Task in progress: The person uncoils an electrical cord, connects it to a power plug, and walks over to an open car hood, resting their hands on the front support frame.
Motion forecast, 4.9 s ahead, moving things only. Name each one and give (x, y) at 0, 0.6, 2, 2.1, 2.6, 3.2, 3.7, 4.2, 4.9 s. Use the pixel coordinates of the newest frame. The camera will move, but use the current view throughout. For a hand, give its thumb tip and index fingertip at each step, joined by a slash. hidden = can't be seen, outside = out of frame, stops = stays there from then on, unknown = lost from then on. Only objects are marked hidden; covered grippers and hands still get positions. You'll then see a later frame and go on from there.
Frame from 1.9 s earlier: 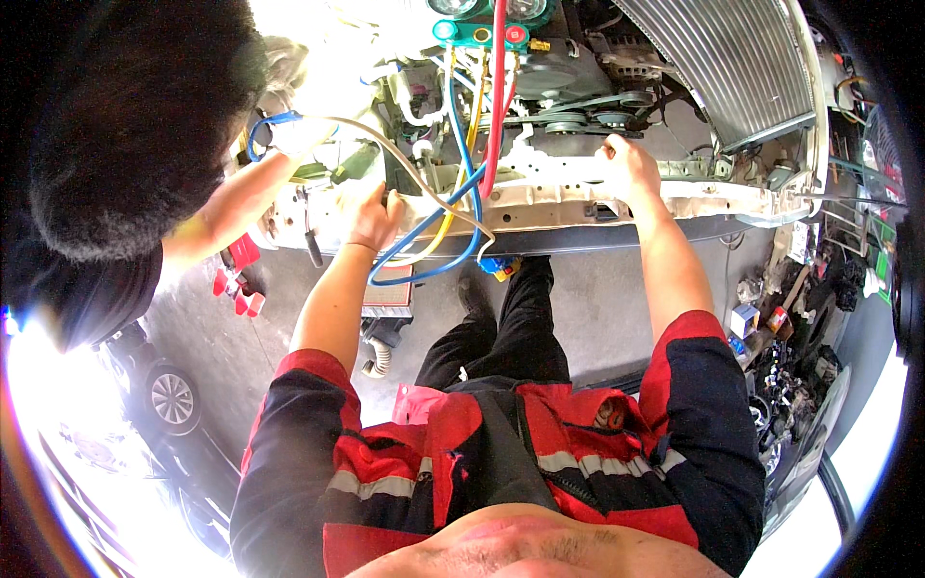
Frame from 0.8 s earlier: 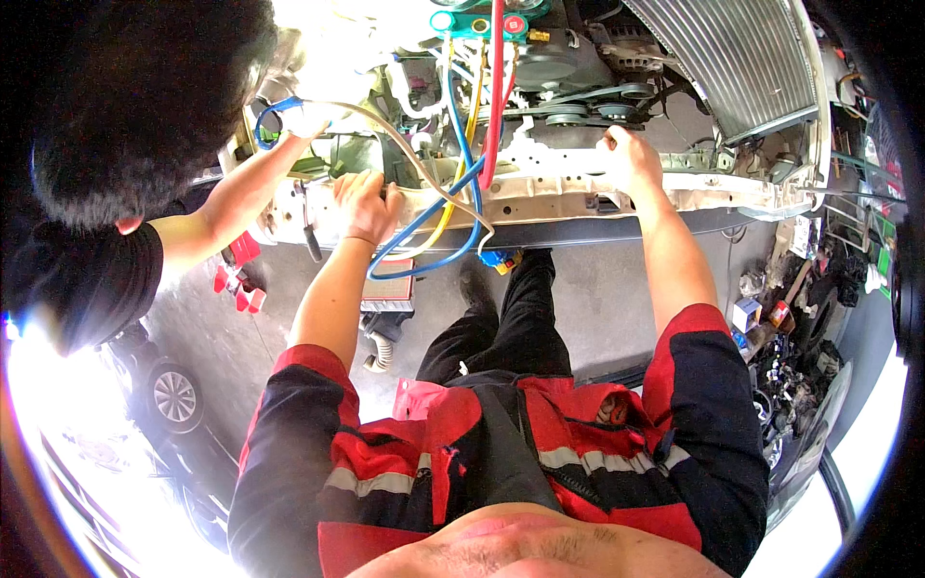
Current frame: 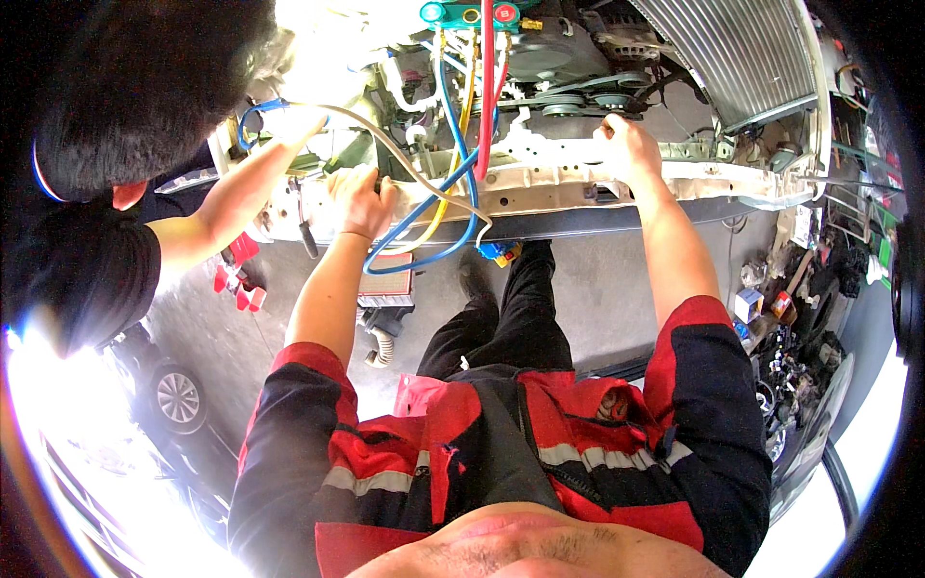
left hand: (390, 179)/(377, 183) (390, 179)/(377, 186) (385, 182)/(377, 182) (385, 182)/(376, 177) (389, 184)/(378, 176) (386, 180)/(383, 178) (368, 185)/(360, 174) (400, 429)/(392, 427) (473, 467)/(473, 461)
right hand: (598, 130)/(608, 131) (599, 132)/(607, 128) (598, 130)/(605, 132) (597, 129)/(605, 132) (597, 131)/(607, 134) (597, 131)/(605, 133) (592, 123)/(600, 128) (602, 108)/(603, 99) (519, 353)/(520, 336)

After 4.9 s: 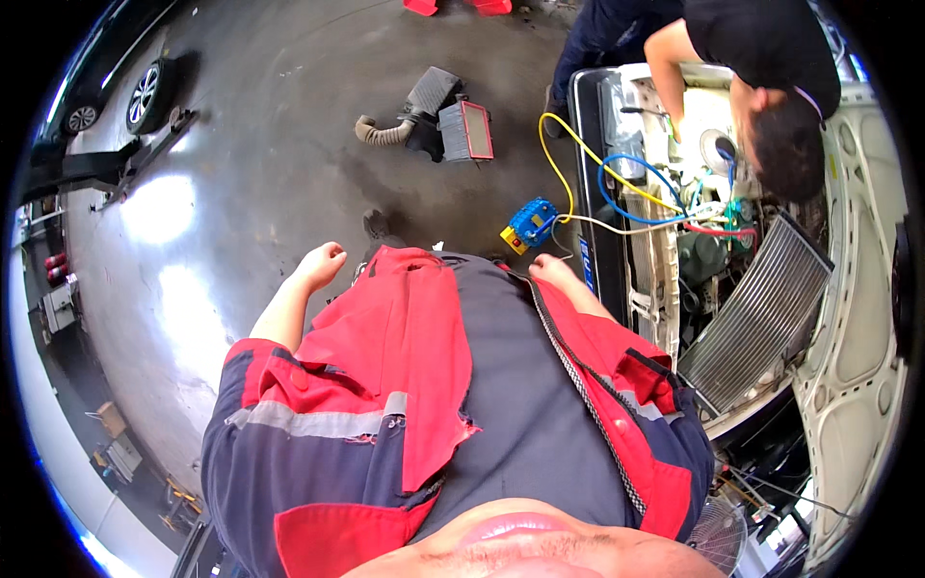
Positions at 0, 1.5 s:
left hand: (342, 260)/(338, 259) (203, 126)/(201, 136)
right hand: (531, 265)/(533, 263) outside

